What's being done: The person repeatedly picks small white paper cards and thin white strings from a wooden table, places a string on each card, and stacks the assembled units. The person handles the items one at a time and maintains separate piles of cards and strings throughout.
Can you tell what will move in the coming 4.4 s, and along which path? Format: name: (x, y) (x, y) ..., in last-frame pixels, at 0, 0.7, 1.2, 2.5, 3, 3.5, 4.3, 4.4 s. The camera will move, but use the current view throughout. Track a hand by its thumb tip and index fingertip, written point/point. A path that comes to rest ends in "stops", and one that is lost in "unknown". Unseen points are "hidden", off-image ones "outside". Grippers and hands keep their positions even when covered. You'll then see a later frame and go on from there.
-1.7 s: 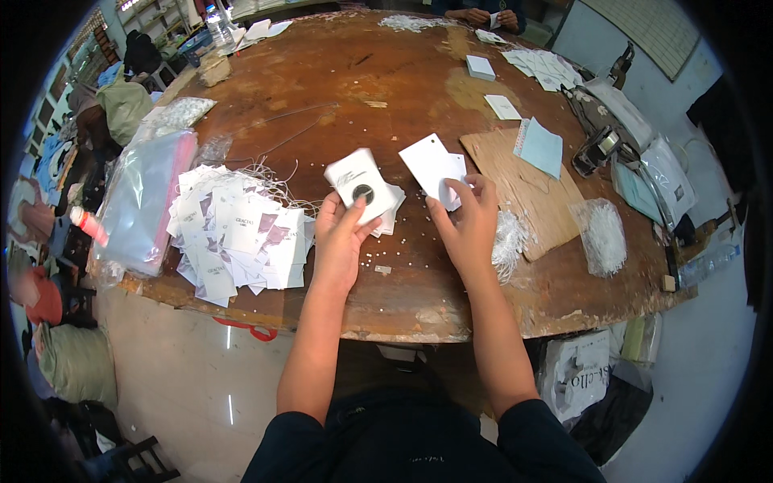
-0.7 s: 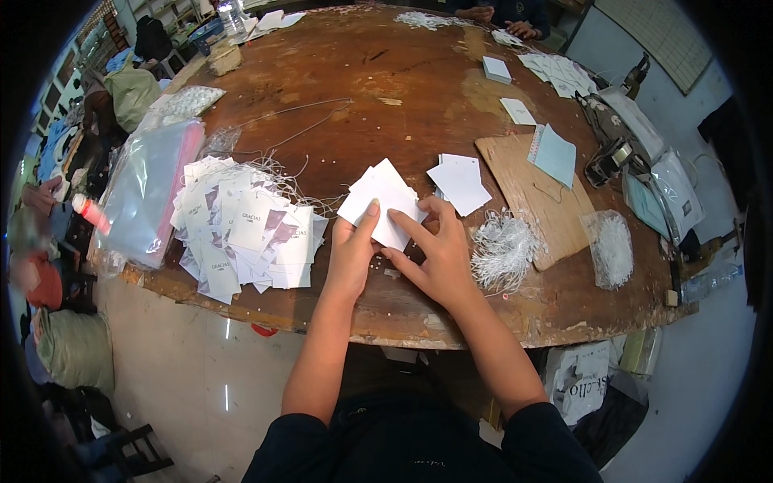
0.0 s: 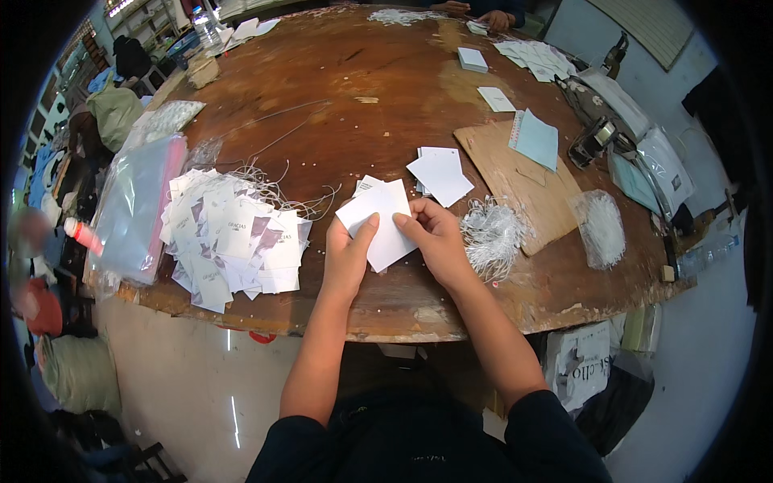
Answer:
printed tag card with black circle: (372, 217) (372, 219) (379, 228) (418, 253) (378, 229) (378, 232) (337, 217) (280, 240)
plain white card with hole: (379, 225) (380, 226) (386, 234) (408, 258) (381, 232) (380, 236) hidden hidden
thin white string: hidden (521, 194) (530, 186) (444, 212) (402, 201) (396, 201) (318, 200) (313, 200)
left hand: (373, 213)/(373, 200) (371, 217)/(367, 199) (382, 223)/(381, 205) (410, 250)/(413, 231) (381, 224)/(377, 208) (385, 226)/(382, 213) (347, 239)/(356, 220) (284, 221)/(274, 202)
right hand: (396, 217)/(397, 218) (518, 184)/(516, 196) (533, 172)/(524, 174) (484, 164)/(475, 154) (400, 202)/(404, 203) (397, 206)/(401, 204) (438, 180)/(443, 189) (445, 180)/(461, 177)

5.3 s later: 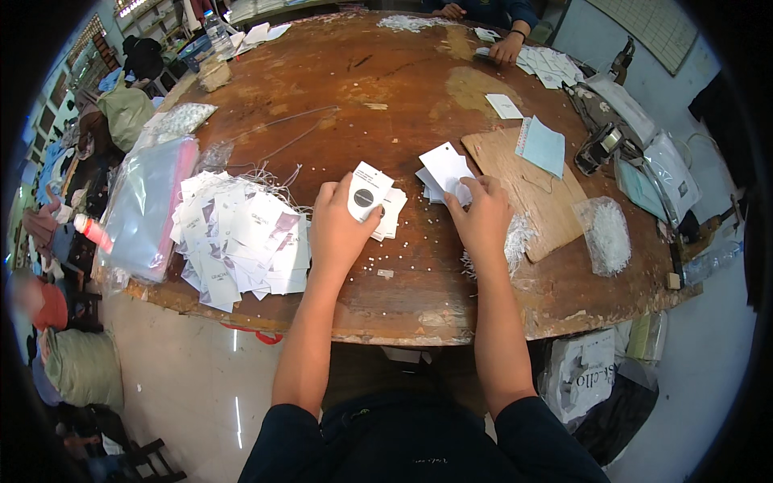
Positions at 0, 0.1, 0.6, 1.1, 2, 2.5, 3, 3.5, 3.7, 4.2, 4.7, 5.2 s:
printed tag card with black circle: (367, 192) (362, 192) (390, 227) (395, 226) (388, 252) (385, 256) (387, 252) (386, 260) (386, 260) (386, 259) (383, 262) (409, 283)
plain white card with hole: (448, 170) (444, 168) (399, 233) (394, 237) (384, 269) (386, 273) (390, 274) (388, 276) (388, 276) (388, 276) (385, 277) (409, 297)
thin white string: hidden hidden hidden hidden hidden hidden hidden hidden (504, 216) (533, 200) (472, 227) (408, 255)
left hand: (372, 205)/(353, 179) (368, 197)/(349, 173) (381, 232)/(372, 215) (384, 232)/(389, 215) (378, 262)/(375, 238) (383, 270)/(380, 246) (394, 284)/(394, 261) (389, 274)/(386, 249) unknown
right hand: (449, 198)/(464, 186) (445, 196)/(459, 181) (401, 272)/(417, 234) (397, 280)/(410, 241) (480, 224)/(471, 214) (477, 235)/(468, 227) (474, 241)/(467, 229) (472, 233)/(467, 223) (500, 211)/(501, 202) (517, 196)/(517, 185) (454, 225)/(451, 215) (416, 256)/(407, 252)

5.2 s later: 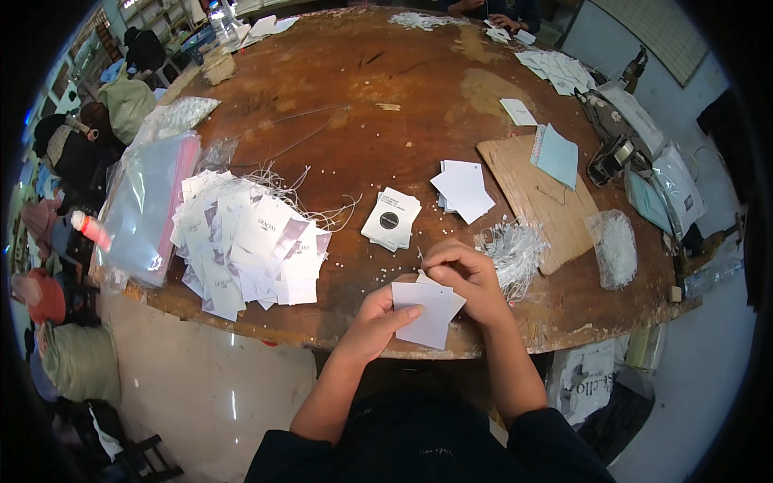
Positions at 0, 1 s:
printed tag card with black circle: (431, 305) (391, 276)
plain white card with hole: (425, 314) (389, 284)
left hand: (416, 309)/(426, 290) (389, 283)/(377, 258)
right hand: (432, 270)/(422, 265) (413, 268)/(415, 261)

